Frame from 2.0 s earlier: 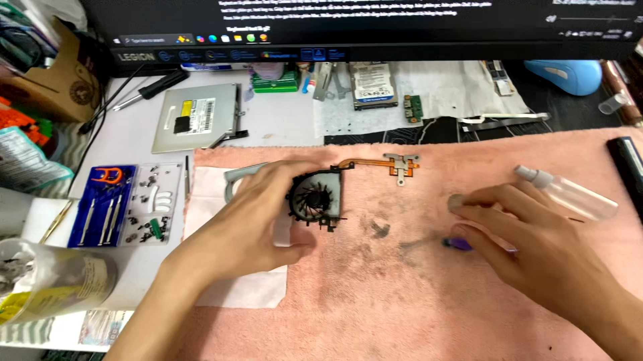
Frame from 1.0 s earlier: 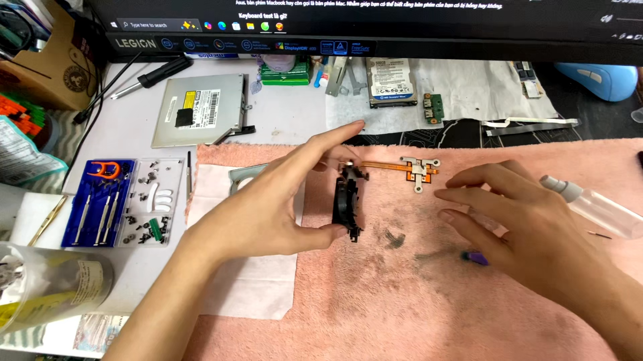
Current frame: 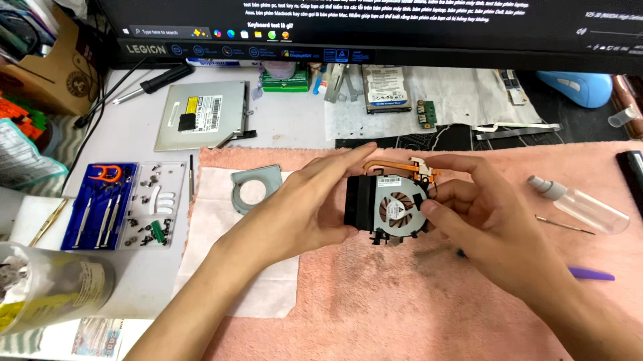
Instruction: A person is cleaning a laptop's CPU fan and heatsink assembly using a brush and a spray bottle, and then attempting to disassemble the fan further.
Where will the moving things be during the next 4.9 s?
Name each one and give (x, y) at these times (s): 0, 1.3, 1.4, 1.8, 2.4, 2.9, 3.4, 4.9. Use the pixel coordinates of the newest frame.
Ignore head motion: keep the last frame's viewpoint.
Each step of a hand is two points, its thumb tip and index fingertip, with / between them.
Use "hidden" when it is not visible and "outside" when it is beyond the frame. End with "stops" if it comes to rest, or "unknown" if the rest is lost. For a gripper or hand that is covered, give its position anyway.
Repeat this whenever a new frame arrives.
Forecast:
laptop CPU fan and heatsink assembly: (388, 204) (404, 212) (404, 212) (409, 215) (411, 219) (393, 234) (387, 223) (387, 223)
left hand: (354, 235)/(375, 145) (374, 221)/(362, 161) (378, 229)/(371, 155) (374, 214)/(389, 219) (383, 217)/(412, 176) (377, 226)/(371, 191) (380, 291)/(356, 146) (251, 279)/(245, 259)
right hand: (427, 207)/(420, 164) (448, 223)/(446, 174) (444, 224)/(444, 176) (452, 225)/(448, 172) (479, 206)/(439, 218) (435, 231)/(442, 266) (437, 221)/(418, 219) (519, 273)/(514, 230)

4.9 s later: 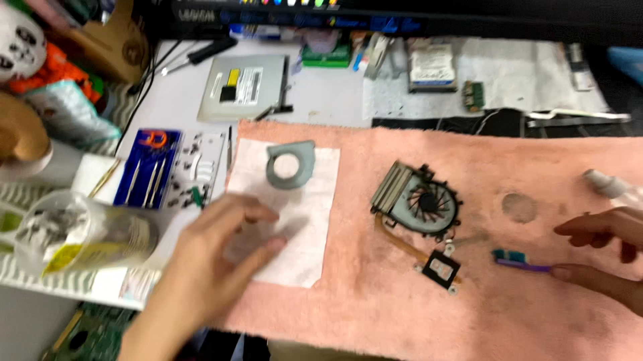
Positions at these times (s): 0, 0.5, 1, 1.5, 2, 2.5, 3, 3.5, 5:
purple toothbrush: (539, 267) (539, 267) (539, 267) (499, 237) (504, 233) (467, 210) (454, 203) (457, 193) (455, 201)
left hand: (282, 245)/(277, 226) (332, 249)/(327, 248) (360, 249)/(363, 220) (384, 227)/(430, 152) (396, 230)/(446, 155) (396, 218)/(434, 144) (393, 220)/(425, 147) stops
right hand: (560, 274)/(561, 228) (581, 290)/(574, 272) (579, 272)/(574, 244) (515, 260)/(509, 235) (517, 250)/(512, 229) (497, 237)/(482, 217) (493, 231)/(471, 212) (497, 216)/(479, 202) (493, 213)/(475, 206)

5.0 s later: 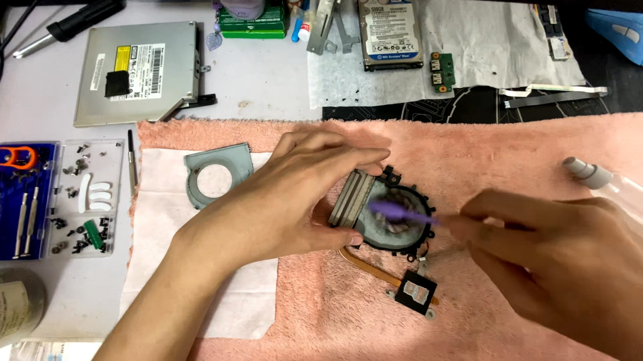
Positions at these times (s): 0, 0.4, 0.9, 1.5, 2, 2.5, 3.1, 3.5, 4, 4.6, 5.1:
purple toothbrush: (426, 219) (427, 238) (457, 246) (447, 194) (434, 154) (441, 169) (441, 186) (449, 167) (448, 177) (445, 185) (466, 248)
left hand: (352, 246)/(387, 159) (354, 247)/(386, 160) (355, 245)/(387, 164) (360, 239)/(392, 168) (360, 242)/(380, 192) (357, 242)/(367, 194) stops
right hand: (470, 231)/(450, 222) (473, 258)/(445, 238) (494, 259)/(488, 253) (494, 169)/(454, 178) (480, 119)/(454, 147) (477, 149)/(441, 163) (476, 182)/(436, 188) (486, 147)/(448, 156) (475, 168)/(448, 171) (472, 168)/(447, 178) (502, 272)/(489, 245)

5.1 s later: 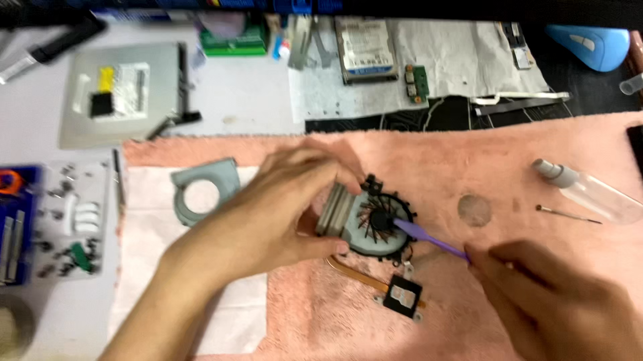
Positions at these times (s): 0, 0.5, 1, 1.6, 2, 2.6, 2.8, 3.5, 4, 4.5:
purple toothbrush: (450, 249) (435, 241) (429, 219) (410, 195) (418, 191) (413, 191) (434, 188) (516, 244) (506, 261) (495, 263)
small clear spray bottle: (593, 193) (593, 193) (593, 193) (593, 193) (593, 193) (593, 193) (593, 193) (593, 193) (593, 193) (558, 183)
left hand: (340, 259)/(355, 205) (347, 259)/(359, 200) (343, 255)/(360, 197) (343, 258)/(362, 195) (346, 259)/(362, 195) (343, 257)/(361, 196) (340, 256)/(361, 199) (345, 257)/(367, 197) (347, 259)/(372, 193) (337, 257)/(375, 166)
right hand: (484, 270)/(470, 245) (463, 278)/(453, 256) (463, 237)/(444, 228) (466, 204)/(423, 197) (462, 196)/(435, 190) (463, 195)/(426, 191) (467, 193)/(447, 183) (566, 277)/(544, 256) (540, 284)/(519, 256) (541, 208)/(535, 139)

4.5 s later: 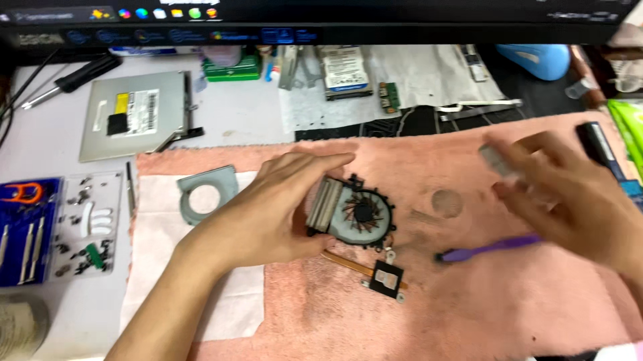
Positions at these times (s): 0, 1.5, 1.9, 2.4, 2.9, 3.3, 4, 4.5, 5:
laptop CPU fan and heatsink assembly: (354, 218) (341, 221) (341, 222) (342, 221) (347, 219) (354, 219) (352, 220) (350, 223) (346, 227)
small clear spray bottle: (512, 170) hidden hidden hidden (450, 237) (402, 261) (422, 252) (425, 229) (415, 223)
left hand: (327, 244)/(355, 161) (329, 250)/(342, 150) (326, 245)/(341, 148) (324, 243)/(340, 146) (336, 252)/(355, 147) (329, 258)/(356, 139) (332, 254)/(347, 140) (330, 256)/(346, 144) (324, 274)/(354, 156)
right hand: (503, 194)/(491, 135) (367, 229)/(342, 207) (375, 227)/(346, 204) (394, 233)/(355, 222) (420, 246)/(414, 195) (391, 274)/(376, 226) (404, 263)/(395, 223) (409, 239)/(402, 201) (401, 234)/(389, 187)

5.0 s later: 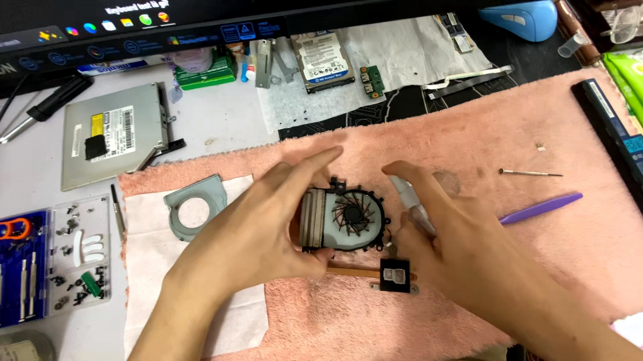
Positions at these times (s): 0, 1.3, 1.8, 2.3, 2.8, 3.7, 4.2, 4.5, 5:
purple toothbrush: (527, 213) (527, 213) (527, 213) (527, 213) (447, 212) (361, 218) (361, 232) (348, 225) (375, 229)
small clear spray bottle: (415, 209) (421, 205) (444, 145) (447, 156) stops
left hand: (327, 273)/(342, 148) (324, 256)/(355, 162) (327, 254)/(353, 165) (325, 255)/(350, 166) (324, 249)/(346, 164) (323, 250)/(339, 159) stops
right hand: (401, 222)/(383, 175) (404, 224)/(385, 183) (434, 164)/(422, 115) (509, 221)/(493, 214) (473, 230)/(460, 215) (409, 212)/(411, 212) (420, 231)/(408, 217) (401, 220)/(406, 214) (420, 229)/(418, 224)

